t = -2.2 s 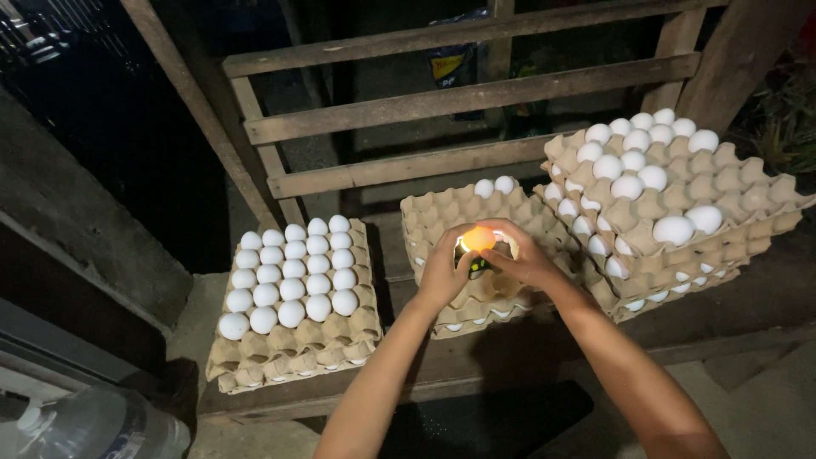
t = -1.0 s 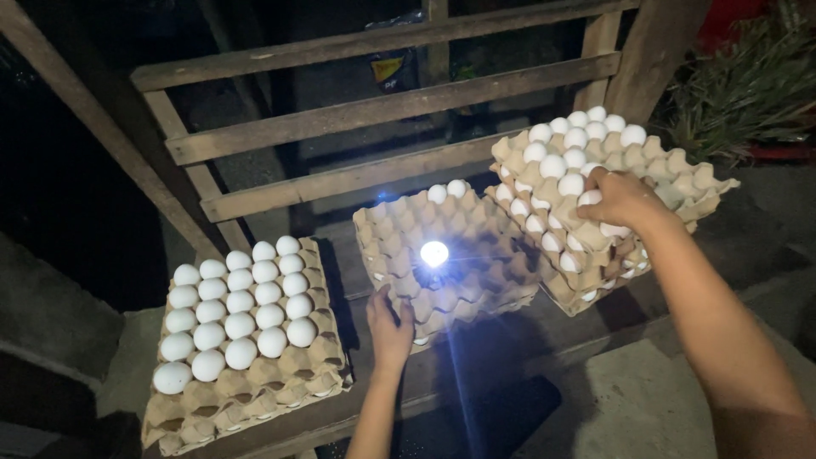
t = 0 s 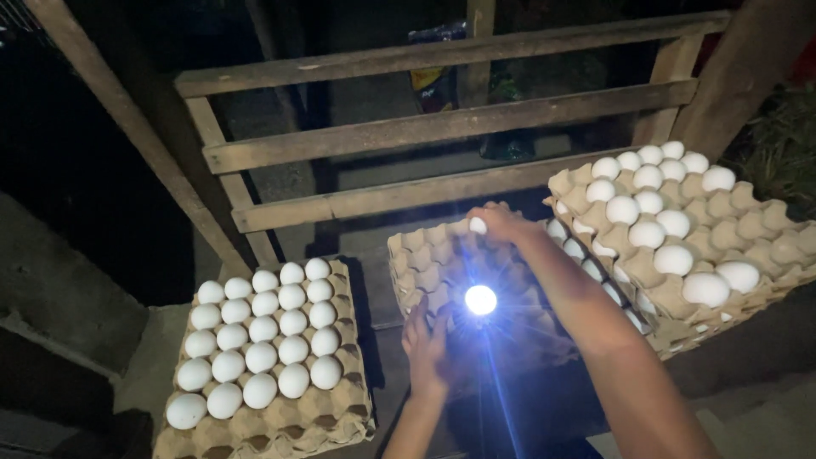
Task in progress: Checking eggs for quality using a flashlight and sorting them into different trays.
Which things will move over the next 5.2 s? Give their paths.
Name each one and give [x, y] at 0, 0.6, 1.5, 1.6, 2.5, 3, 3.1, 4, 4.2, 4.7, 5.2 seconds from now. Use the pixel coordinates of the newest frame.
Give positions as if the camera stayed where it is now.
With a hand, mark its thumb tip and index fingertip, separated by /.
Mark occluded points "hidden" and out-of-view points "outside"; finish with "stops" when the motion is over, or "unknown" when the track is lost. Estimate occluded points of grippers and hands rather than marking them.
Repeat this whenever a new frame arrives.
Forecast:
small headlamp flashlight: [479, 309] [479, 309] [479, 309] [479, 309] [479, 309] [479, 309] [479, 309] [448, 315] [413, 329] [384, 394] [388, 431]
empty cardboard egg tray: [478, 296] [478, 296] [478, 296] [478, 296] [478, 296] [478, 296] [478, 296] [478, 296] [476, 292] [473, 262] [331, 253]
white egg: [478, 226] [480, 218] [500, 212] [499, 212] [599, 198] [664, 189] [666, 188] [657, 203] stops
white egg: [502, 220] [497, 214] [514, 224] [513, 224] [699, 206] [694, 213] [693, 215] [685, 231] stops
left hand: [480, 344]/[447, 304] [474, 347]/[449, 309] [469, 346]/[455, 306] [467, 349]/[455, 307] [471, 334]/[449, 310] [471, 333]/[447, 307] [477, 336]/[445, 299] [448, 335]/[439, 320] [425, 346]/[410, 334] [406, 409]/[388, 390] [404, 441]/[383, 418]
right hand: [480, 240]/[467, 218] [481, 230]/[475, 209] [490, 223]/[508, 208] [491, 223]/[509, 207] [652, 192]/[690, 180] [649, 186]/[679, 179] [654, 188]/[679, 186] [561, 316]/[546, 294] [527, 376]/[507, 337] [519, 335]/[510, 324] [375, 341]/[366, 325]

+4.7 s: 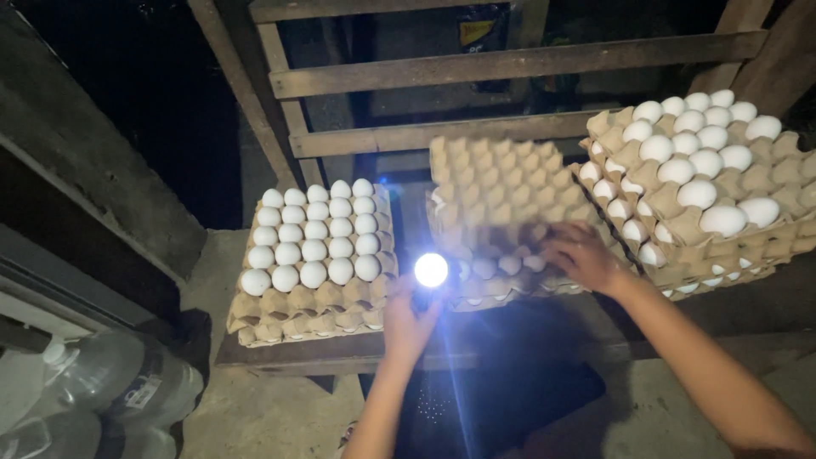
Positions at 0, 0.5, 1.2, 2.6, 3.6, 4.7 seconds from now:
small headlamp flashlight: [430, 279] [426, 321] [423, 324] [421, 307] [489, 223] [492, 223]
empty cardboard egg tray: [513, 194] [386, 168] [302, 228] [499, 202] [506, 222] [506, 222]
white egg: [705, 163] [705, 163] [705, 163] [705, 163] [705, 163] [689, 156]
left hand: [446, 297]/[431, 282] [438, 334]/[420, 315] [437, 325]/[419, 308] [432, 309]/[413, 288] [500, 241]/[481, 214] [493, 241]/[479, 204]
right hand: [550, 258]/[543, 248] [421, 243]/[415, 228] [326, 286]/[315, 274] [533, 256]/[526, 246] [638, 208]/[637, 186] [695, 175]/[674, 146]

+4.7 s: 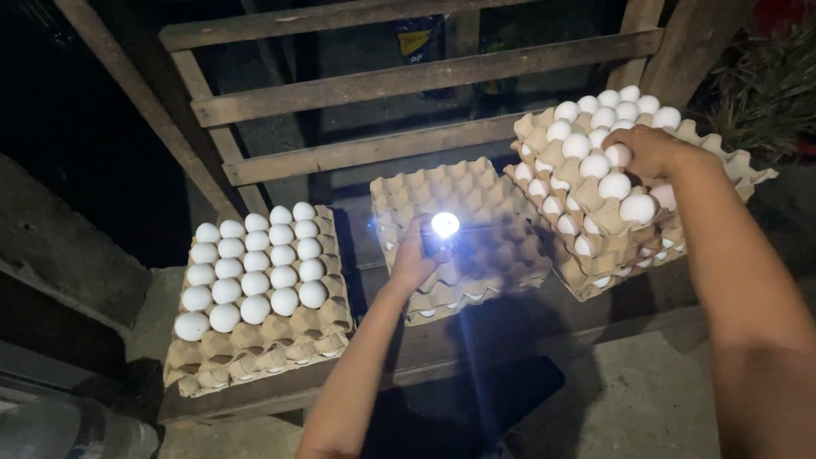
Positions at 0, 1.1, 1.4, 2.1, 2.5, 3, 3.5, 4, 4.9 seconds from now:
white egg: [618, 154] [623, 137] [496, 196] [453, 212] [453, 213] [436, 215] [318, 296] [303, 325] [316, 319]
left hand: [447, 252]/[429, 218] [453, 258]/[439, 219] [457, 250]/[445, 210] [461, 241]/[440, 204] [462, 240]/[444, 207] [445, 239]/[429, 206] [308, 315]/[309, 281] [296, 337]/[298, 314] [301, 330]/[289, 298]
right hand: [625, 171]/[604, 146] [618, 153]/[628, 123] [497, 214]/[498, 181] [457, 229]/[451, 199] [456, 231]/[451, 201] [441, 235]/[437, 205] [321, 317]/[319, 279] [305, 345]/[301, 311] [463, 174]/[469, 156]

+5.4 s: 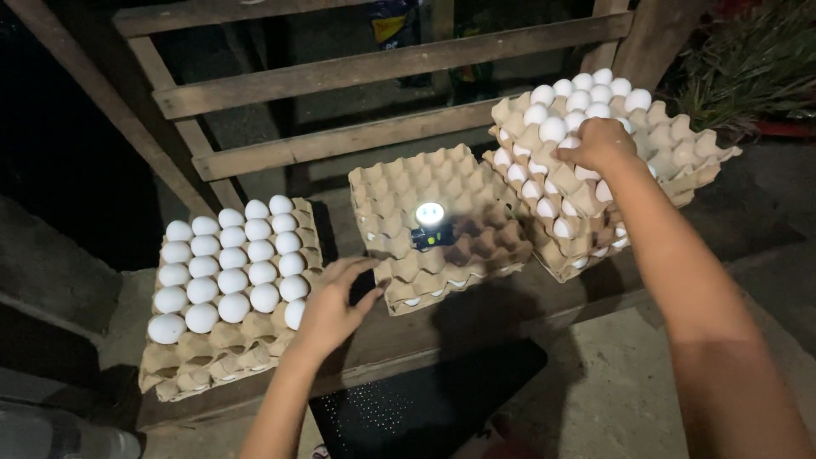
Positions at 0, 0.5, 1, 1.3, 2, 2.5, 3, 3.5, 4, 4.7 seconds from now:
white egg: [570, 145] [576, 126] [426, 206] [431, 204] [429, 206] [429, 203] [430, 202] [427, 204] [309, 252] [281, 314]
left hand: [379, 293]/[375, 261] [389, 283]/[385, 257] [417, 232]/[403, 195] [418, 225]/[414, 198] [415, 217]/[414, 195] [418, 210]/[417, 191] [414, 211]/[417, 191] [405, 223]/[414, 189] [291, 272]/[285, 245] [259, 328]/[255, 311]
right hand: [554, 158]/[579, 141] [558, 142]/[587, 120] [431, 219]/[428, 193] [436, 220]/[432, 192] [432, 226]/[433, 195] [430, 223]/[430, 189] [424, 220]/[426, 190] [420, 221]/[422, 192] [305, 275]/[298, 238] [274, 333]/[263, 305]

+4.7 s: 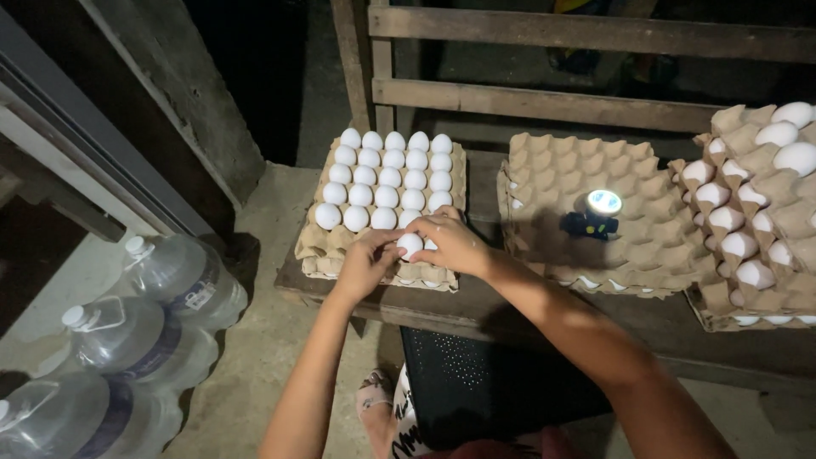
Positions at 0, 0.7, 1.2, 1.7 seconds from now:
left hand: [402, 251]/[401, 234] [405, 249]/[402, 232] [515, 211]/[516, 192] [727, 207]/[740, 194]
right hand: [411, 261]/[409, 232] [412, 259]/[405, 234] [538, 180]/[546, 154] [783, 167]/[812, 144]

